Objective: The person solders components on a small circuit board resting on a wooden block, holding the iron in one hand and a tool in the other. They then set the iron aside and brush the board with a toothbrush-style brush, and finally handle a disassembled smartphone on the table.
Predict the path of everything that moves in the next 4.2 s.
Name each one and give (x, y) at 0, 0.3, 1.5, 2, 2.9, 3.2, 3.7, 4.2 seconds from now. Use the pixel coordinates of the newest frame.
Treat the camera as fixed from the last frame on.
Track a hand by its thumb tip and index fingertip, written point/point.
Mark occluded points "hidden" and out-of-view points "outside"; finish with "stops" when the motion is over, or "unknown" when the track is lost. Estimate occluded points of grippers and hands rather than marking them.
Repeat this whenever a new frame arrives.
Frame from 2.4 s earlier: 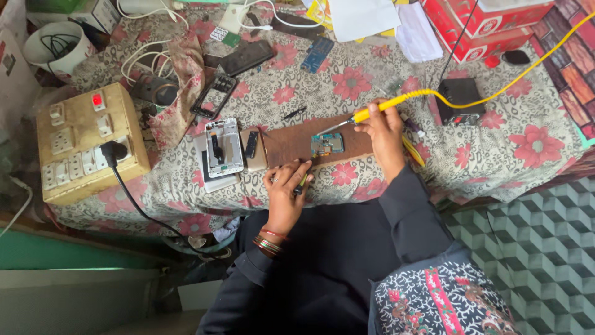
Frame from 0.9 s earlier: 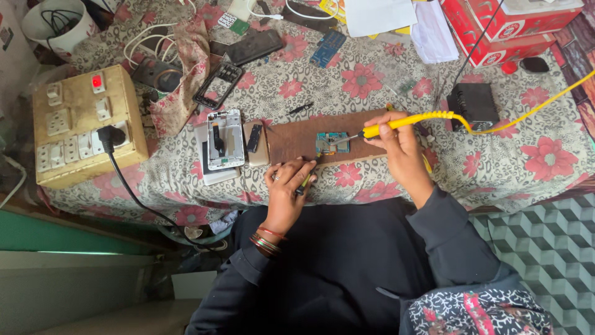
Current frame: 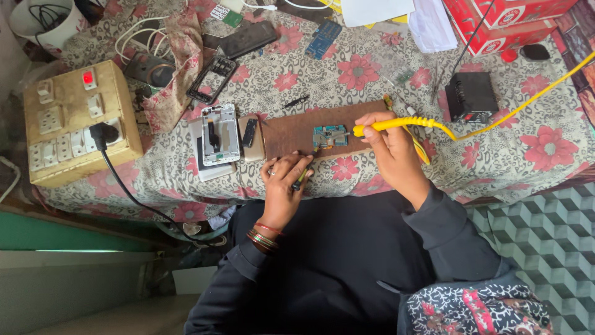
yellow soldering iron: (377, 127) (379, 128) (381, 126) (381, 126) (379, 128) (370, 135) stops
right hand: (367, 130)/(366, 124) (369, 131)/(368, 125) (371, 130)/(371, 124) (372, 129)/(371, 124) (368, 132)/(368, 126) (361, 140)/(358, 133) stops

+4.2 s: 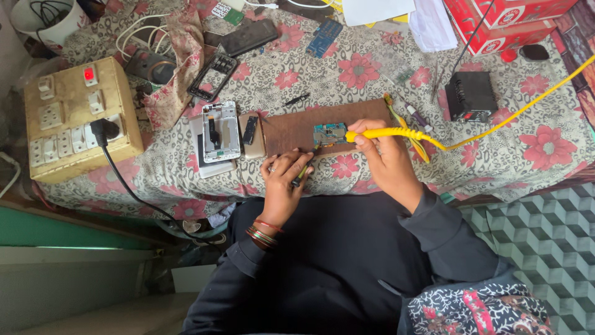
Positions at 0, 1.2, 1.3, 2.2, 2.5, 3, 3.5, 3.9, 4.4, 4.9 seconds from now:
yellow soldering iron: (369, 134) (385, 123) (384, 123) (388, 122) (390, 120) (389, 119) (390, 118) (390, 119) (382, 123) (379, 128)
right hand: (359, 138)/(357, 133) (376, 124)/(376, 119) (373, 126)/(374, 121) (378, 124)/(377, 119) (381, 122)/(380, 117) (380, 120)/(381, 116) (381, 119)/(381, 113) (382, 119)/(383, 113) (373, 124)/(373, 118) (368, 130)/(368, 123)

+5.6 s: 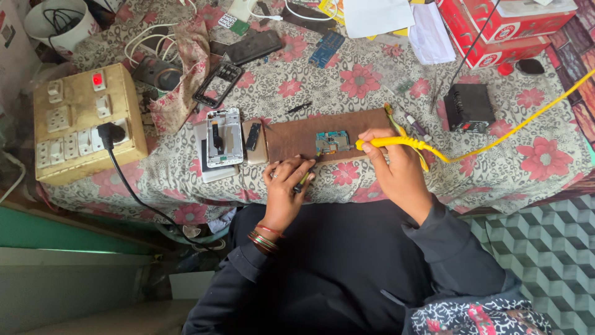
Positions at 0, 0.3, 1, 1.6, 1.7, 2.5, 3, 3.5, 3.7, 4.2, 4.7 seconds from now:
right hand: (367, 147)/(368, 139) (370, 142)/(371, 135) (362, 147)/(363, 140) (360, 149)/(362, 141) (358, 149)/(361, 141) (366, 143)/(368, 135) (371, 139)/(374, 131) (376, 137)/(376, 129) (374, 137)/(375, 129) (376, 136)/(377, 128) (372, 139)/(373, 130)

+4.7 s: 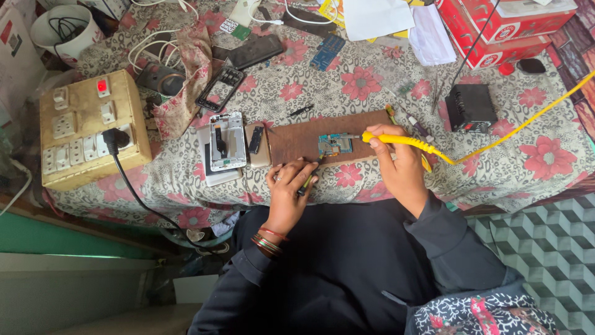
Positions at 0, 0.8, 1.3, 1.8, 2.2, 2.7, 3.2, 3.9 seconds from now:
yellow soldering iron: (384, 139) (382, 140) (372, 146) (371, 147) (371, 147) (369, 146) stops
right hand: (374, 140)/(375, 132) (372, 142)/(373, 133) (362, 148)/(363, 139) (361, 150)/(362, 141) (361, 150)/(361, 141) stops

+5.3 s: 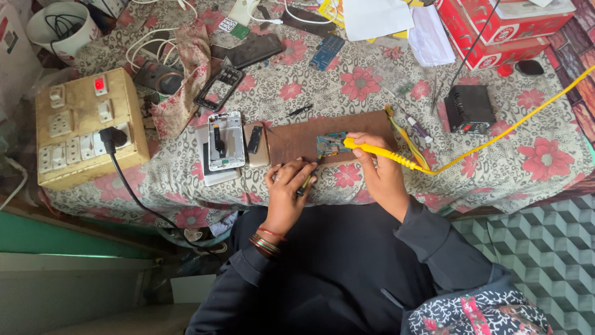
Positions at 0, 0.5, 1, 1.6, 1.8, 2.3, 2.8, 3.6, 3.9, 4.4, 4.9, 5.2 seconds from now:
yellow soldering iron: (366, 148) (368, 147) (372, 151) (372, 151) (374, 149) (370, 152) (375, 149) (366, 156) (363, 158) (364, 159) (374, 150) (383, 142)
right hand: (357, 151)/(358, 142) (358, 151)/(358, 142) (364, 155)/(362, 145) (362, 156)/(361, 146) (365, 154)/(364, 144) (361, 157)/(360, 147) (366, 153)/(366, 145) (356, 161)/(356, 151) (355, 163)/(352, 153) (356, 163)/(353, 153) (366, 154)/(364, 145) (376, 145)/(374, 137)

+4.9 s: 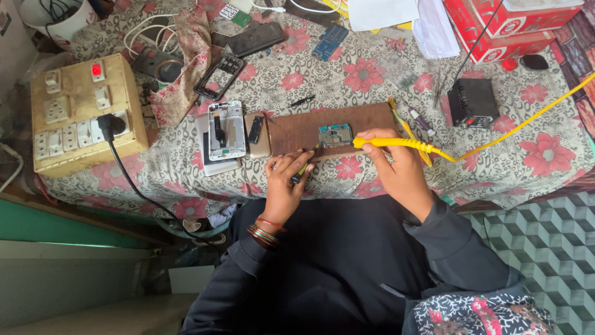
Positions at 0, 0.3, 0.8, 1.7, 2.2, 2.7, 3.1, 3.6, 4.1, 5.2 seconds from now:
yellow soldering iron: (376, 142) (385, 135) (388, 133) (396, 128) (402, 125) (413, 129) (491, 120) (547, 140) (535, 134) (509, 122)
right hand: (368, 147)/(366, 137) (378, 137)/(376, 130) (379, 136)/(378, 129) (390, 130)/(388, 124) (394, 129)/(392, 120) (408, 131)/(406, 126) (487, 117)/(488, 112) (551, 135)/(549, 133) (536, 130)/(536, 127) (484, 123)/(508, 119)

